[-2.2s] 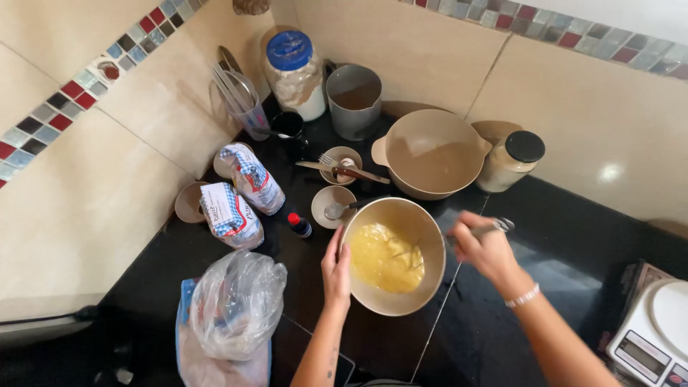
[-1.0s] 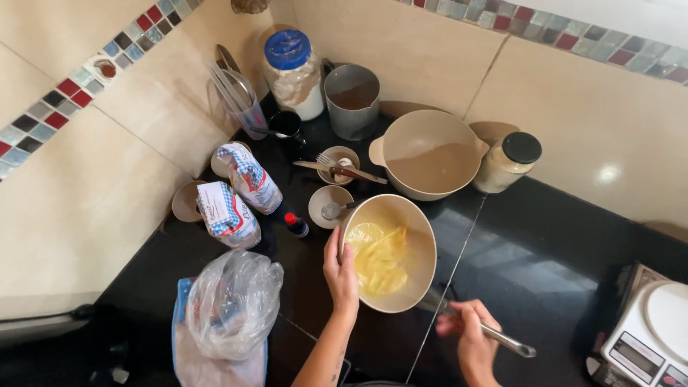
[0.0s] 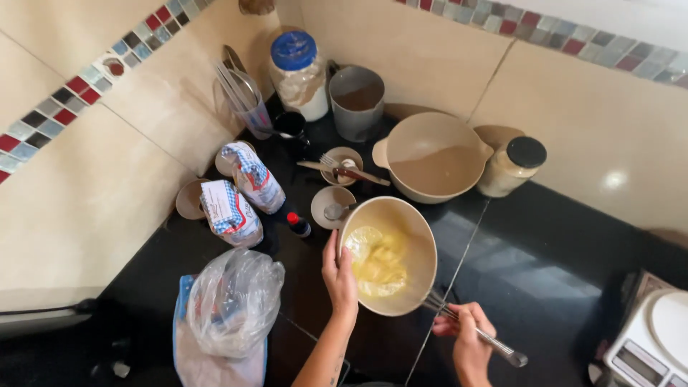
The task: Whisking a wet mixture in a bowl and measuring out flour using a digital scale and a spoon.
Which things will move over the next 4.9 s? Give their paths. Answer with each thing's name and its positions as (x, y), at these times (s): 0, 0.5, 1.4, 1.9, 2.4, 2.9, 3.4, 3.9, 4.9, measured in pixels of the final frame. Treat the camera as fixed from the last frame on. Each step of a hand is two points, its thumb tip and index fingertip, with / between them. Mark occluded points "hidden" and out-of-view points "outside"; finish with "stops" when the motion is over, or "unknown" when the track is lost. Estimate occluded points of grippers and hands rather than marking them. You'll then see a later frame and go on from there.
metal wire whisk: (443, 309) (442, 311) (449, 303) (439, 301) (440, 303) (443, 302) (470, 285) (427, 258) (349, 266)
left hand: (343, 249)/(334, 232) (343, 250)/(334, 233) (340, 249)/(331, 232) (339, 249)/(330, 232) (339, 248)/(330, 232) (337, 248)/(329, 231) (330, 258)/(324, 246) (353, 269)/(327, 248) (339, 236)/(350, 265)
right hand: (463, 311)/(448, 310) (461, 311)/(447, 312) (467, 298)/(449, 305) (456, 304)/(444, 304) (456, 304)/(444, 307) (459, 303)/(447, 303) (495, 281)/(479, 284) (434, 255)/(434, 266) (430, 247)/(425, 235)

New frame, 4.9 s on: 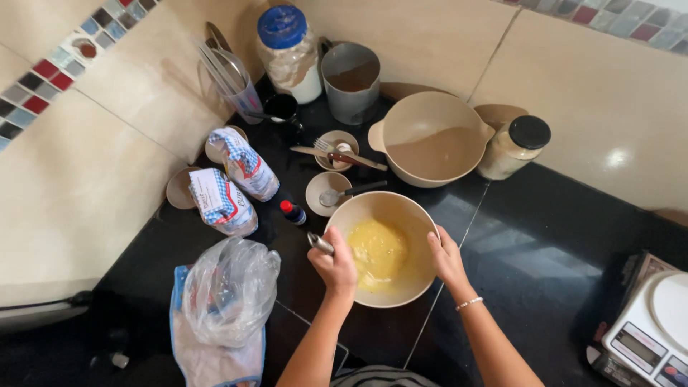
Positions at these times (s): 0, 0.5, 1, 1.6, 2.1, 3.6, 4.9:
beige mixing bowl with yellow batter: (383, 249) (381, 254) (386, 262) (386, 260) (385, 260) (391, 261) (394, 262)
left hand: (336, 225)/(348, 255) (313, 234)/(336, 258) (321, 229)/(346, 250) (322, 235)/(332, 262) (328, 232)/(338, 261) (335, 230)/(341, 258) (310, 234)/(336, 250)
right hand: (429, 233)/(424, 222) (431, 247)/(428, 237) (443, 262)/(427, 260) (431, 275)/(420, 274) (426, 274)/(415, 273) (428, 277)/(418, 275) (420, 290)/(423, 278)

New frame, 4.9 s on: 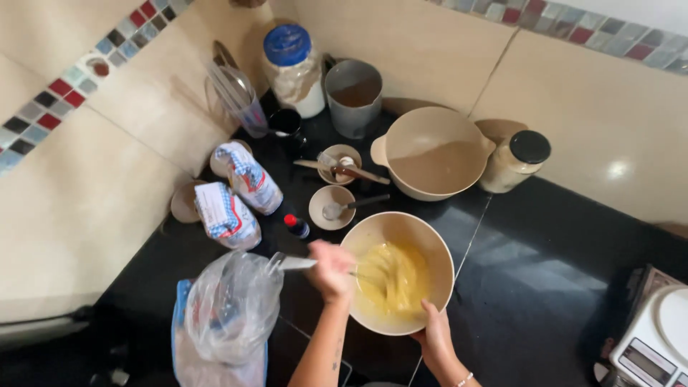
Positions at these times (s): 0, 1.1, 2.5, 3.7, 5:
metal wire whisk: (339, 269) (348, 261) (335, 267) (347, 269) (354, 251)
left hand: (313, 245)/(339, 261) (338, 240)/(351, 268) (310, 247)/(329, 267) (329, 243)/(352, 269) (344, 221)/(355, 243)
right hand: (423, 302)/(426, 289) (420, 300)/(426, 287) (431, 294)/(421, 289) (442, 293)/(447, 277) (445, 289)/(438, 281)

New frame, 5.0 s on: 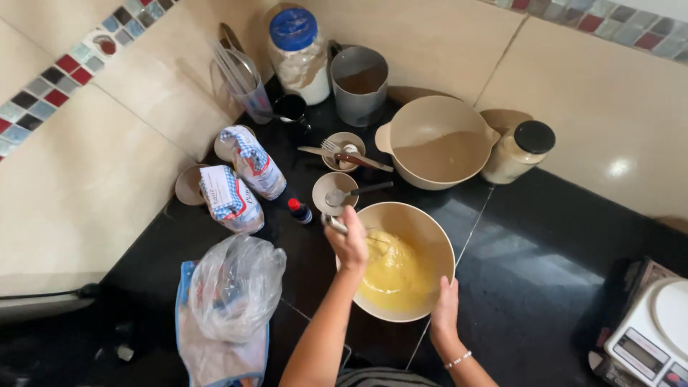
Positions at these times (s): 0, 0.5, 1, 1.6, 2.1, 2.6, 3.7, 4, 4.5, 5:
metal wire whisk: (357, 239) (367, 239) (352, 253) (348, 256) (350, 254) (326, 242) (346, 246) (354, 246) (417, 262) (441, 246)
left hand: (348, 209)/(358, 231) (366, 219)/(371, 243) (340, 225)/(346, 252) (329, 230)/(350, 256) (333, 228)/(350, 253) (303, 225)/(319, 244) (328, 221)/(339, 238) (348, 215)/(352, 242) (442, 275)/(441, 254) (343, 236)/(346, 221)
right hand: (445, 279)/(439, 272) (443, 277)/(438, 270) (435, 287)/(431, 282) (434, 284)/(422, 281) (436, 281)/(416, 286) (418, 286)/(407, 289) (406, 296)/(397, 305) (405, 297)/(397, 321) (441, 266)/(425, 257) (481, 210)/(470, 243)

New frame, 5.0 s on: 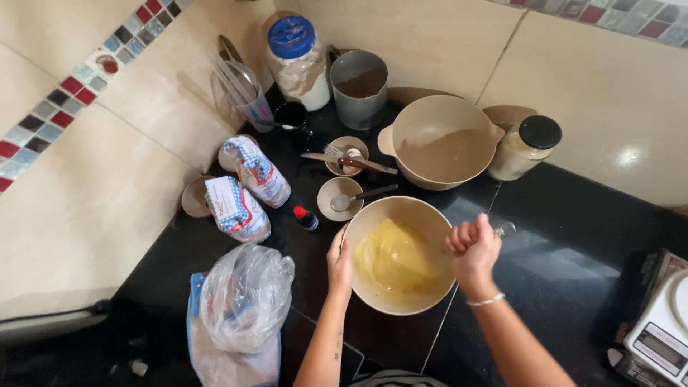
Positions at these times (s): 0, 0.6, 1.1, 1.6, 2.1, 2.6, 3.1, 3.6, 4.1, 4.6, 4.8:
metal wire whisk: (446, 249) (449, 246) (449, 248) (458, 252) (463, 242) (462, 237) (458, 228) (459, 232) (457, 241) (450, 239) (462, 240)
left hand: (347, 241)/(349, 226) (348, 243)/(350, 227) (348, 250)/(345, 236) (344, 247)/(342, 240) (337, 265)/(341, 261) (339, 262)/(343, 249) (342, 263)/(343, 252) (341, 261)/(352, 263) (347, 253)/(349, 241) (347, 266)/(346, 251) (348, 268)/(349, 253)
right hand: (486, 212)/(475, 245) (487, 201)/(479, 228) (493, 197)/(486, 225) (500, 207)/(491, 232) (514, 207)/(508, 231) (515, 204)/(509, 232) (509, 206)/(503, 229) (495, 205)/(483, 221) (492, 211)/(479, 234) (478, 206)/(482, 231) (501, 208)/(480, 223)

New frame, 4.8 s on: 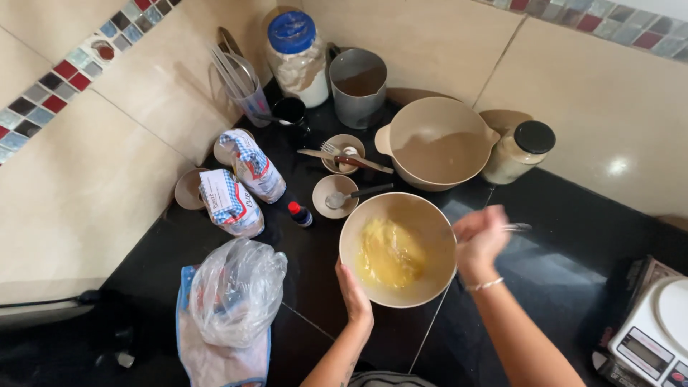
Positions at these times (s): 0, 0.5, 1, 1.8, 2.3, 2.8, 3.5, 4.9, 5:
metal wire whisk: (456, 240) (452, 240) (447, 242) (459, 243) (463, 239) (463, 235) (466, 240) (515, 226) (480, 229)
left hand: (342, 267)/(343, 252) (332, 264)/(340, 265) (342, 244)/(349, 233) (345, 273)/(342, 259) (353, 278)/(346, 265) (350, 230)/(352, 220) (350, 271)/(345, 258) (333, 241)/(335, 232) (344, 233)/(344, 221)
right hand: (494, 209)/(474, 223) (479, 213)/(479, 229) (478, 202)/(481, 232) (499, 208)/(500, 227) (505, 207)/(505, 230) (518, 208)/(506, 232) (521, 212)/(512, 234) (593, 205)/(588, 235) (545, 195)/(531, 227)

